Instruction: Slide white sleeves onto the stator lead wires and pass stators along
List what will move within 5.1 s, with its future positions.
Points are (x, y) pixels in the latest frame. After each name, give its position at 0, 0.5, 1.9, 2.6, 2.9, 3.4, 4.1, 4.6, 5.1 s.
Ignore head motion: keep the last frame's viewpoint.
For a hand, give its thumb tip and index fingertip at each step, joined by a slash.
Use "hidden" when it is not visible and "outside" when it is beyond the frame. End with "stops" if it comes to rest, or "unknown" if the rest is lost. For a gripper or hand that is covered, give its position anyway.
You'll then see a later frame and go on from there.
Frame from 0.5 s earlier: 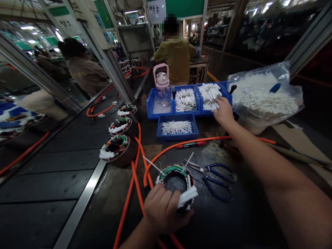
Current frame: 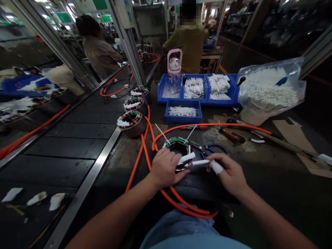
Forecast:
wound stator with orange cable: (177, 152) (177, 153) (178, 154) (178, 154) (178, 153) (177, 153) (176, 156) (177, 159) (180, 158)
white insulating sleeve: (200, 163) (197, 159) (197, 158) (187, 164) (189, 160) hidden hidden hidden hidden
left hand: (189, 170)/(182, 158) (190, 172)/(181, 159) (186, 160)/(183, 162) (186, 177)/(184, 158) (182, 170)/(181, 161) (184, 172)/(184, 160) (178, 174)/(172, 172) (177, 175)/(180, 171) (183, 179)/(186, 165)
right hand: (212, 164)/(208, 161) (205, 161)/(202, 156) (207, 160)/(205, 156) (191, 171)/(185, 168) (190, 187)/(182, 178) (190, 167)/(183, 162) (188, 165)/(187, 168) (194, 164)/(187, 164) (197, 162)/(193, 163)

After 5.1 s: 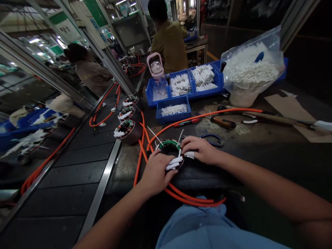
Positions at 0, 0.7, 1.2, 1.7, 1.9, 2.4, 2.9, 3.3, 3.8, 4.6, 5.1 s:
left hand: (176, 173)/(177, 160) (174, 168)/(175, 161) (174, 168)/(175, 160) (173, 171)/(176, 159) (172, 167)/(177, 158) (176, 169)/(178, 164) (173, 169)/(178, 155) (175, 163)/(179, 153) (175, 164)/(179, 154) stops
right hand: (185, 155)/(182, 157) (182, 145)/(181, 148) (182, 152)/(180, 157) unknown

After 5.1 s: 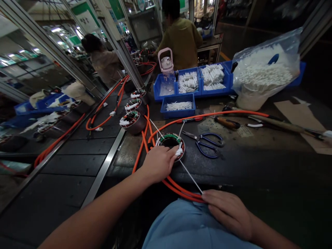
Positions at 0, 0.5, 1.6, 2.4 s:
white cable tie: (191, 177) (173, 151) (181, 158) hidden
left hand: (176, 156)/(179, 147) (175, 157)/(180, 144) (174, 157)/(182, 152) (174, 158)/(177, 154)
right hand: (213, 208)/(202, 199) (188, 174)/(179, 171) (184, 166)/(189, 162) (174, 149)/(179, 152)

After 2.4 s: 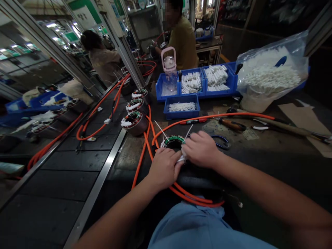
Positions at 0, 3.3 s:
wound stator with orange cable: (174, 149) (180, 152)
yellow-faced mallet: (265, 120) (212, 160)
left hand: (182, 162)/(183, 158) (176, 166)/(180, 164)
right hand: (182, 153)/(187, 156) (213, 171)/(209, 166)

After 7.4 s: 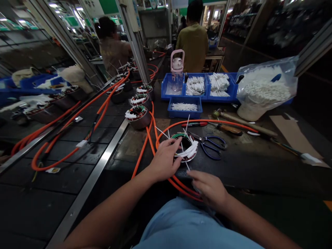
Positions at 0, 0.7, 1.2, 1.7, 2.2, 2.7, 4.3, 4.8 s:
white cable tie: (185, 156) (186, 160) (186, 160) (185, 162) (186, 167) hidden hidden hidden
left hand: (181, 158)/(184, 139) (180, 157)/(189, 154) (180, 157)/(189, 155) (180, 159)/(187, 153) (185, 166)/(181, 156) (186, 167)/(180, 159) (186, 163)/(188, 153) (184, 162)/(188, 153)
right hand: (199, 188)/(190, 184) (190, 170)/(189, 165) (188, 164)/(189, 162) (186, 166)/(190, 169) (185, 160)/(187, 163) (182, 147)/(184, 151) unknown

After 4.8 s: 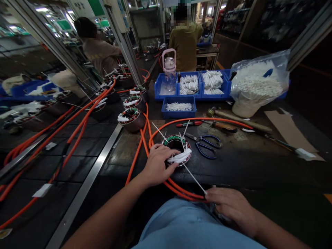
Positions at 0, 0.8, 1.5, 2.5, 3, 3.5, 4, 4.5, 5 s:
wound stator with orange cable: (176, 150) (176, 150) (174, 151) (174, 152) (171, 155) stops
white cable tie: (195, 178) (176, 171) (176, 172) (181, 174) (173, 153) (172, 153) stops
blue-handled pliers: (203, 143) (203, 143) (203, 143) (203, 143) (201, 148) (201, 157) (200, 170) (209, 161) (210, 154)
left hand: (177, 164)/(181, 155) (176, 163)/(182, 158) (177, 165)/(182, 159) (182, 171)/(175, 166) (173, 174)/(172, 162) (174, 175)/(173, 157) (174, 172)/(171, 161) (184, 150)/(184, 148) (179, 138)/(180, 127)
right hand: (221, 215)/(213, 215) (185, 172)/(184, 168) (182, 163)/(184, 164) (183, 150)/(181, 155) (210, 149)/(203, 142) unknown

